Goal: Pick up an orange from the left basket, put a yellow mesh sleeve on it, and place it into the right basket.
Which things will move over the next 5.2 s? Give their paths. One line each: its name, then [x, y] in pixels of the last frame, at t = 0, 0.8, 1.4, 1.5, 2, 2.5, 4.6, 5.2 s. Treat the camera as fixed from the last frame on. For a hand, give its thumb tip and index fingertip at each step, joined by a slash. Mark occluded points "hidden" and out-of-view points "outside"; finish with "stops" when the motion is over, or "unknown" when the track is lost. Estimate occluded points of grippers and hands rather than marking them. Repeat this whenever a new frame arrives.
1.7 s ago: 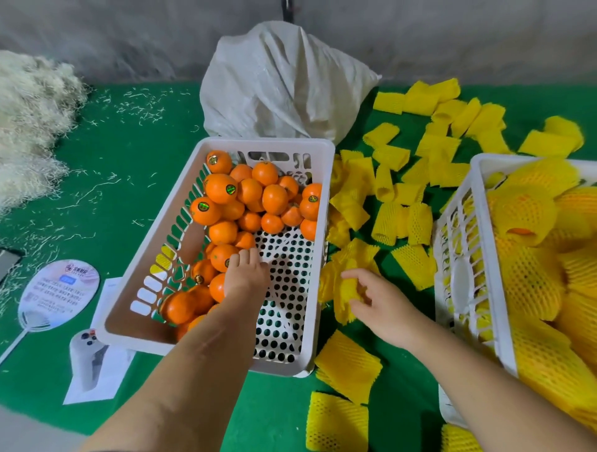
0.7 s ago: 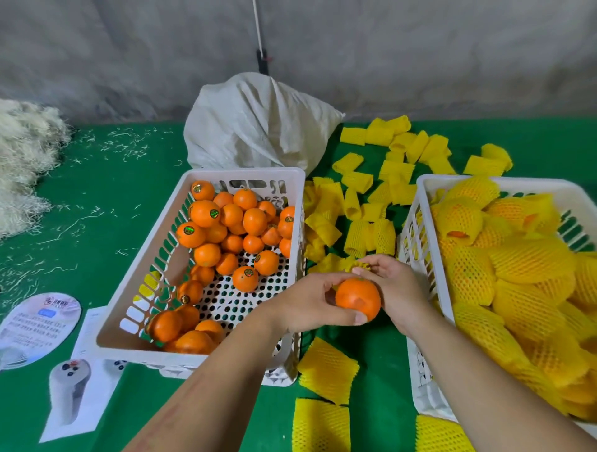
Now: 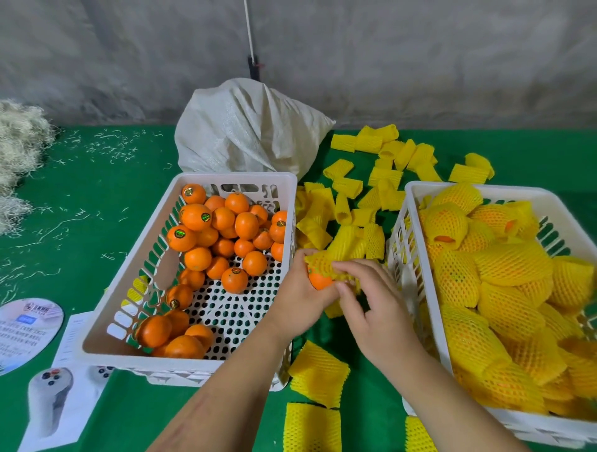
orange: [323, 274] [316, 262] [319, 263] [319, 261] [323, 259] [349, 273] hidden [521, 334]
yellow mesh sleeve: [336, 258] [320, 247] [321, 255] [321, 253] [325, 254] [349, 270] hidden [524, 339]
orange: hidden [185, 348] [185, 348] [185, 348] [185, 348] [185, 348] hidden [244, 283]
yellow mesh sleeve: hidden hidden hidden hidden hidden hidden [306, 330] [297, 293]
left hand: [349, 280]/[325, 256] [327, 269]/[310, 243] [324, 281]/[308, 240] [324, 271]/[310, 243] [331, 275]/[316, 242] [342, 294]/[334, 249] [205, 344]/[216, 331] [244, 258]/[266, 253]
right hand: [340, 283]/[335, 263] [337, 277]/[343, 243] [341, 280]/[338, 254] [350, 272]/[342, 255] [348, 274]/[339, 257] [326, 279]/[353, 252] [300, 336]/[322, 314] [307, 291]/[302, 293]

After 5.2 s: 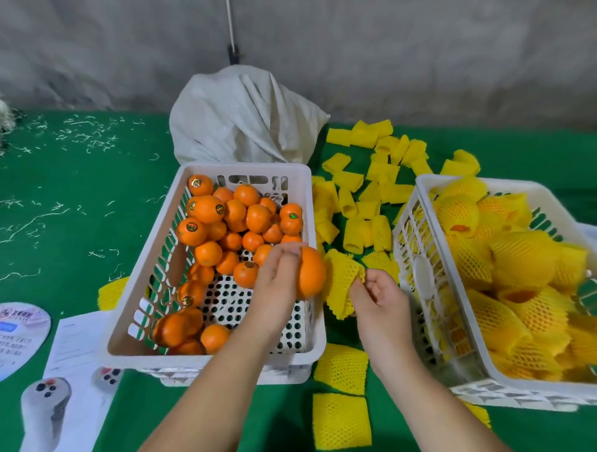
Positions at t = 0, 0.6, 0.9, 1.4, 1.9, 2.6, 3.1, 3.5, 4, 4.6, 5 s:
orange: [309, 272] [357, 306] [365, 312] [356, 301] [355, 296] [349, 282] [350, 281] [360, 274] [441, 258] [559, 212] [559, 212]
yellow mesh sleeve: [341, 282] [369, 264] [372, 262] [359, 257] [362, 262] [351, 268] [356, 275] [363, 272] [443, 259] [567, 211] [567, 211]
left hand: [292, 248]/[311, 243] [367, 303]/[354, 275] [373, 309]/[361, 282] [359, 290]/[326, 256] [346, 283]/[326, 260] [352, 296]/[332, 259] [345, 287]/[333, 267] [351, 291]/[344, 259] [375, 305]/[364, 266] [370, 302]/[367, 276] [372, 299]/[369, 279]
right hand: [351, 280]/[347, 282] [360, 270]/[369, 269] [361, 281]/[363, 272] [367, 278]/[362, 267] [363, 297]/[357, 281] [367, 298]/[367, 269] [355, 314]/[357, 298] [369, 305]/[366, 286] [411, 267]/[446, 238] [476, 230]/[509, 207] [395, 266]/[404, 220]

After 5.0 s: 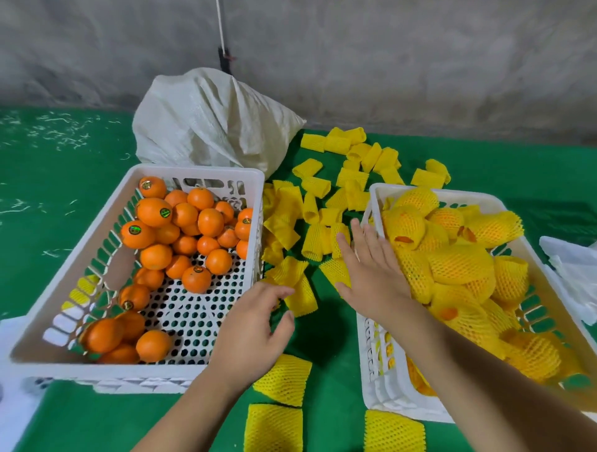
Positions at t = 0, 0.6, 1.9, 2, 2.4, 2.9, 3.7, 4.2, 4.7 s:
orange with sticker: [197, 279] [193, 273] [288, 285] [296, 291] [301, 310] [305, 291] [303, 284] [292, 277] [284, 270]
yellow mesh sleeve: [298, 291] [298, 291] [320, 279] [321, 279] [314, 282] [329, 276] [321, 253] [304, 246] [295, 242]
left hand: [292, 310]/[295, 290] [228, 259]/[227, 248] [322, 303]/[293, 256] [329, 316]/[303, 255] [322, 304]/[304, 288] [314, 290]/[308, 259] [314, 286]/[301, 256] [301, 288]/[294, 251] [286, 265]/[293, 258]
right hand: [334, 276]/[344, 229] [308, 332]/[298, 316] [329, 290]/[328, 275] [327, 289]/[327, 283] [319, 291]/[322, 288] [330, 283]/[332, 278] [331, 283]/[330, 273] [312, 272]/[312, 264] [304, 272]/[307, 248]

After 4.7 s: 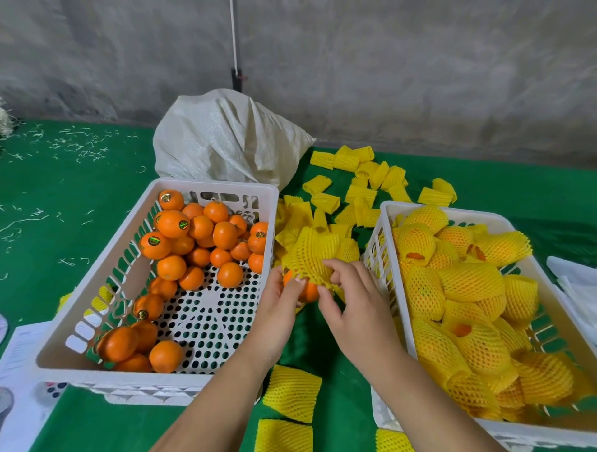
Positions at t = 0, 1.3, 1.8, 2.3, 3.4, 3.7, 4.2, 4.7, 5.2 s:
orange with sticker: [302, 282] [304, 276] [328, 288] [431, 278] [436, 306] stops
yellow mesh sleeve: [313, 256] [308, 271] [328, 287] [430, 276] [435, 305] stops
orange with sticker: [230, 275] [230, 275] [230, 275] [230, 275] [230, 272] [230, 271] [231, 258] [292, 281] [288, 280]
yellow mesh sleeve: hidden hidden hidden [299, 285] [299, 285] [299, 285] [287, 269] [318, 247] [320, 255]
left hand: [305, 278]/[313, 271] [307, 283]/[303, 267] [308, 279]/[318, 266] [320, 300]/[328, 292] [256, 265]/[254, 230] [228, 303]/[238, 263] [246, 266]/[227, 247] [311, 292]/[301, 266] [308, 282]/[285, 258]
right hand: [323, 285]/[326, 262] [334, 301]/[332, 290] [313, 284]/[328, 265] [422, 272]/[441, 262] [305, 344]/[294, 310] [294, 334]/[286, 308] [290, 271]/[289, 256] [311, 277]/[311, 269] [322, 284]/[320, 280]

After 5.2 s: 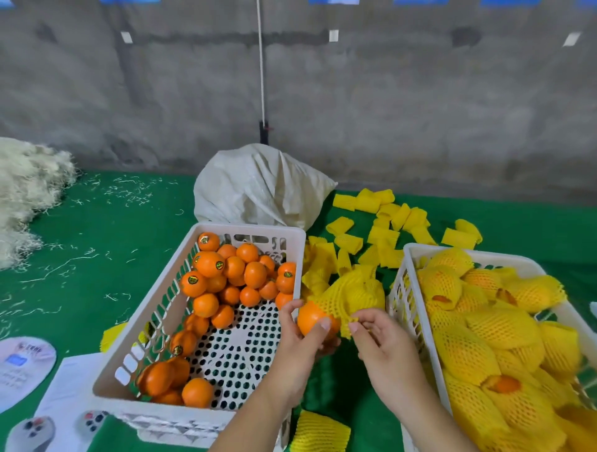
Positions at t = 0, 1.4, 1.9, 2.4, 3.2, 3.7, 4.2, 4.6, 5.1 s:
orange with sticker: [318, 320] [431, 56] [436, 165] [438, 115] [440, 159] [470, 236] hidden hidden hidden
yellow mesh sleeve: [347, 296] [451, 63] [424, 134] [427, 101] [425, 155] [458, 231] hidden hidden hidden
left hand: [337, 322]/[314, 299] [535, 159]/[373, 87] [457, 308]/[377, 147] [524, 238]/[397, 73] [524, 244]/[378, 142] [449, 288]/[401, 192] [307, 307]/[297, 293] [285, 304]/[291, 311] [273, 371]/[268, 353]
right hand: [350, 324]/[348, 321] [476, 207]/[519, 160] [513, 200]/[478, 139] [525, 188]/outside [466, 235]/[506, 187] [397, 264]/[426, 210] [471, 296]/[510, 269] [440, 288]/[493, 255] [322, 394]/[307, 374]

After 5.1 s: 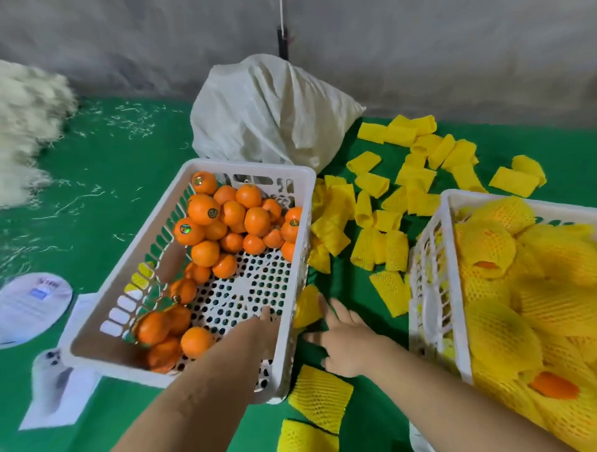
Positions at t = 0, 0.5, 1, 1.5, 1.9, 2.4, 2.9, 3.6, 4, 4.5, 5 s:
orange: [224, 266] [235, 261] [249, 256] [335, 308] [337, 323] [338, 311] [328, 315] [331, 308] [330, 299] [314, 296] [322, 296]
yellow mesh sleeve: [307, 306] [310, 286] [325, 276] [380, 297] [363, 264] [365, 269] [363, 268] [340, 263] [341, 266] [321, 275] [327, 280]
left hand: [273, 328]/[270, 307] [241, 287]/[237, 252] [265, 252]/[243, 242] [341, 304]/[338, 276] [342, 324]/[348, 288] [343, 313]/[336, 278] [343, 329]/[339, 281] [334, 308]/[322, 283] [337, 303]/[326, 262] [330, 319]/[313, 286] [343, 313]/[324, 277]
right hand: [323, 357]/[309, 332] [313, 302]/[307, 294] [339, 273]/[335, 273] [358, 322]/[353, 313] [363, 283]/[375, 287] [371, 294]/[374, 290] [354, 305]/[339, 289] [366, 301]/[357, 279] [346, 299]/[353, 289] [328, 325]/[327, 302] [342, 318]/[331, 301]

